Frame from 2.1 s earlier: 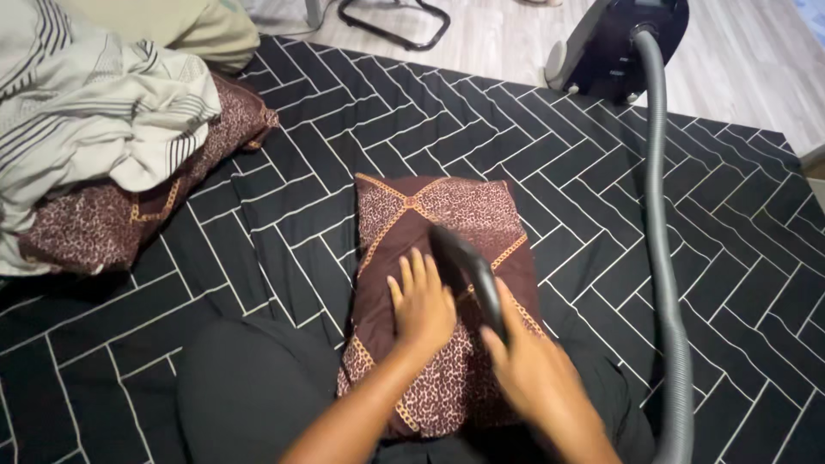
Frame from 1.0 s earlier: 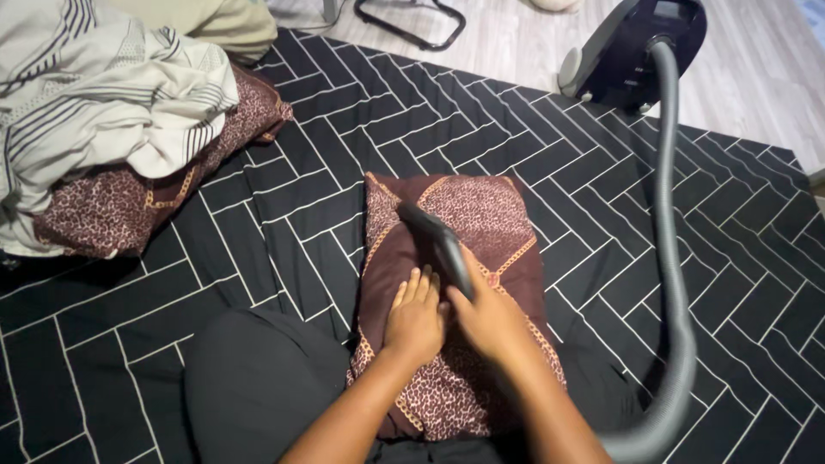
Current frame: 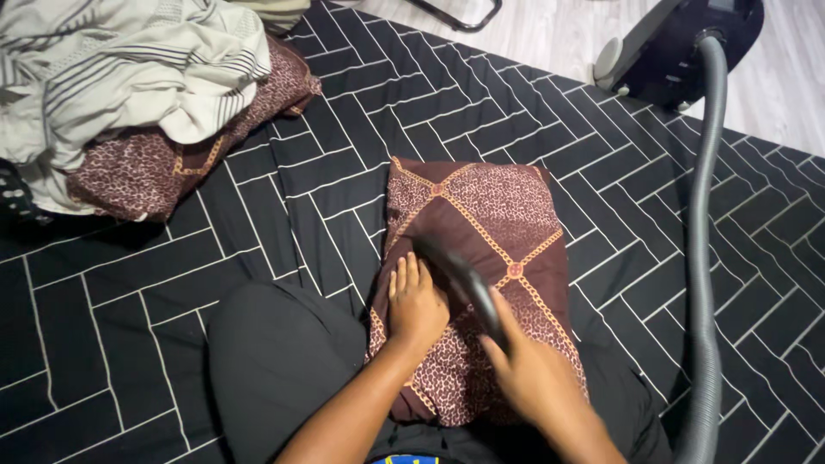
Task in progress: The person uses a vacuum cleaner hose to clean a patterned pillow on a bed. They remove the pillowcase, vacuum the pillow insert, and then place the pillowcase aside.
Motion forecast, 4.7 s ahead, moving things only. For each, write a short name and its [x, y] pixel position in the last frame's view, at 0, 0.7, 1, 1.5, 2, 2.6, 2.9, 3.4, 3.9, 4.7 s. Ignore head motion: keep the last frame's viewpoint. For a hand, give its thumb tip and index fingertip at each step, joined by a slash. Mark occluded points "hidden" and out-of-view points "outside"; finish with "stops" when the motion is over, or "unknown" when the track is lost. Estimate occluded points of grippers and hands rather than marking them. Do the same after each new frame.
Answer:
vacuum hose with black nozzle: [474, 286] [503, 269] [473, 203] [511, 227] [542, 330] [529, 284] [524, 247] [562, 344] [545, 235] [570, 281]
left hand: [433, 291]/[419, 262] [463, 271]/[448, 234] [476, 278]/[457, 243] [478, 280]/[466, 244] [478, 280]/[457, 240] [477, 279]/[460, 241] [478, 284]/[471, 249] [490, 262]/[483, 238] [502, 266]/[490, 231] [515, 268]/[494, 237]
right hand: [484, 340]/[496, 283] [510, 325]/[528, 273] [476, 248]/[494, 204] [509, 278]/[532, 235] [537, 381]/[564, 325] [525, 339]/[550, 287] [518, 301]/[544, 257] [553, 396]/[583, 340] [536, 284]/[566, 245] [563, 328]/[589, 282]

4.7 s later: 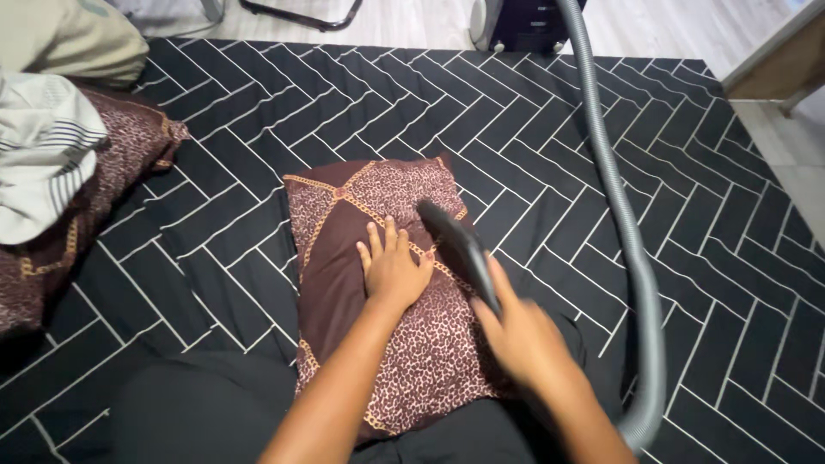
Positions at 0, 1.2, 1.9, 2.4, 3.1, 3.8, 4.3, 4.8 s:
vacuum hose with black nozzle: [472, 255] [423, 181] [447, 188] [479, 232] [490, 231] [461, 182] [487, 267] [487, 264]
left hand: [428, 255]/[401, 230] [425, 268]/[408, 233] [438, 267]/[414, 232] [461, 261]/[439, 229] [452, 261]/[455, 234] [451, 261]/[439, 225] [449, 261]/[429, 224] [438, 253]/[412, 218]
right hand: [476, 304]/[491, 250] [422, 213]/[440, 171] [447, 227]/[465, 186] [482, 279]/[502, 236] [490, 275]/[512, 239] [460, 226]/[483, 189] [487, 316]/[507, 268] [485, 318]/[506, 265]

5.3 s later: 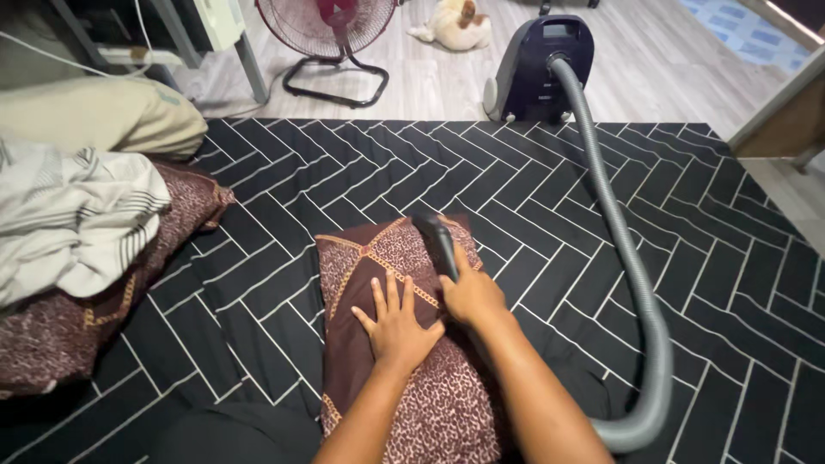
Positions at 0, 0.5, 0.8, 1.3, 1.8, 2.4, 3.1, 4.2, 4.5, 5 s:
vacuum hose with black nozzle: [442, 238] [442, 265] [452, 280] [415, 244] [447, 295] [456, 338] [428, 341] [378, 306] [408, 305] [419, 287]
left hand: [442, 321]/[408, 276] [429, 315]/[393, 271] [428, 319]/[392, 273] [424, 324]/[391, 273] [428, 323]/[386, 271] [396, 344]/[353, 291] [390, 337]/[350, 291] [395, 334]/[302, 301] [393, 336]/[350, 292] [418, 308]/[381, 281]
right hand: [443, 279]/[460, 237] [449, 306]/[460, 261] [460, 330]/[471, 280] [421, 284]/[433, 240] [460, 348]/[469, 294] [477, 395]/[477, 329] [451, 394]/[452, 332] [394, 345]/[396, 292] [428, 357]/[428, 304] [437, 335]/[450, 283]

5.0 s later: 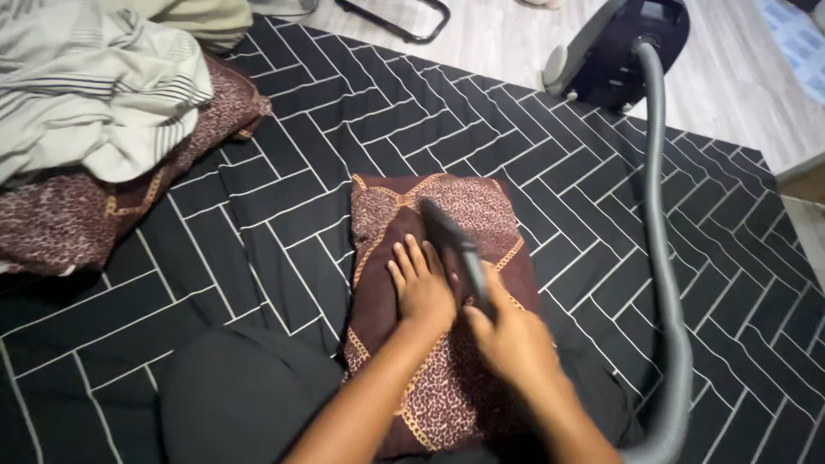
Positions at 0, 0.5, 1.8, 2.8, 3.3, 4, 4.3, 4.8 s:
vacuum hose with black nozzle: [468, 251] [510, 214] [460, 280] [485, 293] [526, 285] [509, 296] [493, 256] [457, 243]
left hand: [451, 271]/[420, 235] [458, 286]/[439, 243] [427, 282]/[417, 254] [428, 298]/[416, 263] [431, 297]/[401, 259] [427, 295]/[385, 255] stops
right hand: [478, 304]/[501, 255] [478, 265]/[504, 226] [480, 320]/[500, 269] [501, 342]/[521, 291] [523, 359]/[542, 312] [514, 365]/[533, 316] [493, 319]/[509, 275] [464, 293]/[480, 250]

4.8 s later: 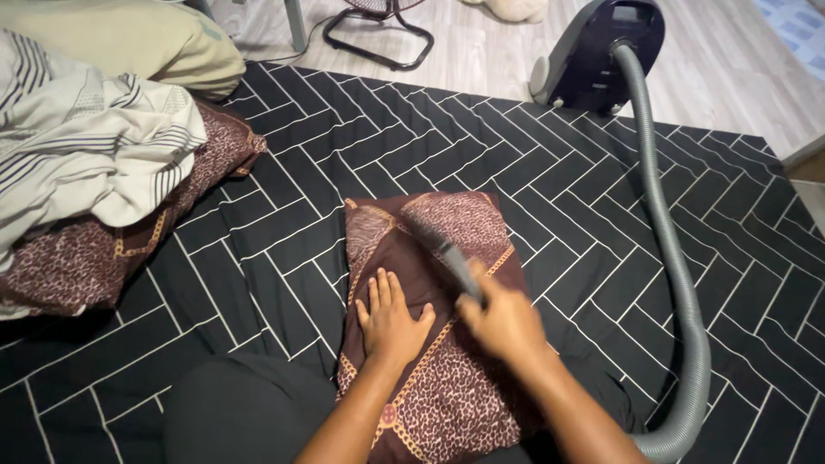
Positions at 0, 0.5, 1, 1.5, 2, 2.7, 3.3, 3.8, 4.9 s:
brown leopard-print pillow: [437, 324] [439, 318] [437, 311] [436, 301] [443, 303] [445, 268] [410, 296] [426, 304] [424, 308]
vacuum hose with black nozzle: [450, 254] [413, 266] [505, 256] [490, 247] [512, 252] [633, 217] [495, 282] [443, 224] [476, 296]
left hand: [429, 308]/[386, 272] [431, 311]/[387, 274] [431, 273]/[411, 247] [459, 271]/[444, 238] [459, 292]/[461, 266] [422, 172]/[415, 173] [407, 277]/[411, 285] [438, 302]/[420, 269] [413, 275]/[404, 238]
right hand: [460, 303]/[473, 260] [439, 312]/[447, 266] [497, 309]/[515, 269] [498, 288]/[517, 251] [515, 305]/[535, 269] [598, 297]/[648, 263] [505, 346]/[522, 285] [448, 273]/[462, 228] [481, 342]/[495, 293]

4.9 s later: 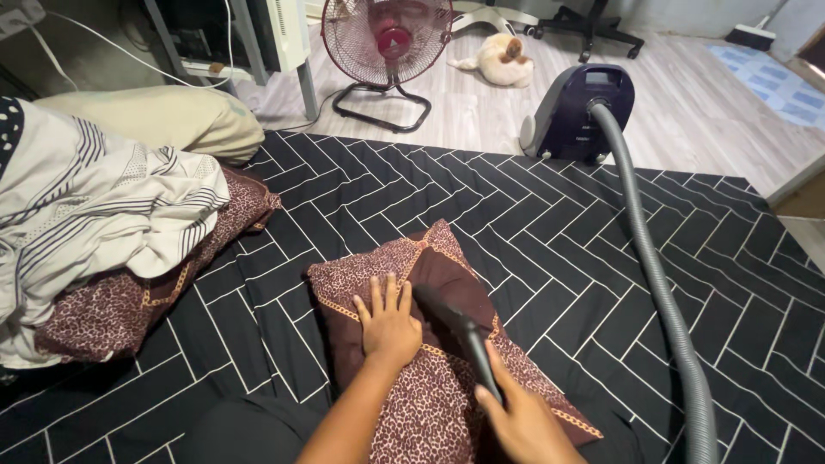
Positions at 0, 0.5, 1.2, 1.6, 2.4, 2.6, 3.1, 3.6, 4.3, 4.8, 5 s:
brown leopard-print pillow: [425, 351] [425, 352] [427, 358] [422, 359] [424, 374] [418, 363] [413, 366] [413, 365] [414, 359] [424, 366] [426, 366]
vacuum hose with black nozzle: [472, 335] [471, 324] [483, 330] [434, 266] [474, 314] [488, 355] [496, 342] [473, 285] [460, 285] [419, 277] [427, 298]
left hand: [413, 318]/[404, 283] [411, 316]/[398, 288] [411, 318]/[395, 279] [409, 320]/[394, 282] [417, 312]/[395, 287] [424, 312]/[405, 284] [433, 318]/[414, 295] [438, 319]/[421, 285] [436, 324]/[413, 286] [426, 334]/[374, 296] [420, 338]/[374, 296]
right hand: [478, 381]/[490, 332] [480, 375]/[489, 327] [489, 378]/[502, 325] [437, 307]/[452, 269] [478, 365]/[491, 319] [496, 411]/[509, 357] [502, 390]/[515, 342] [476, 328]/[492, 288] [462, 327]/[476, 286] [428, 315]/[437, 274] [439, 348]/[449, 301]

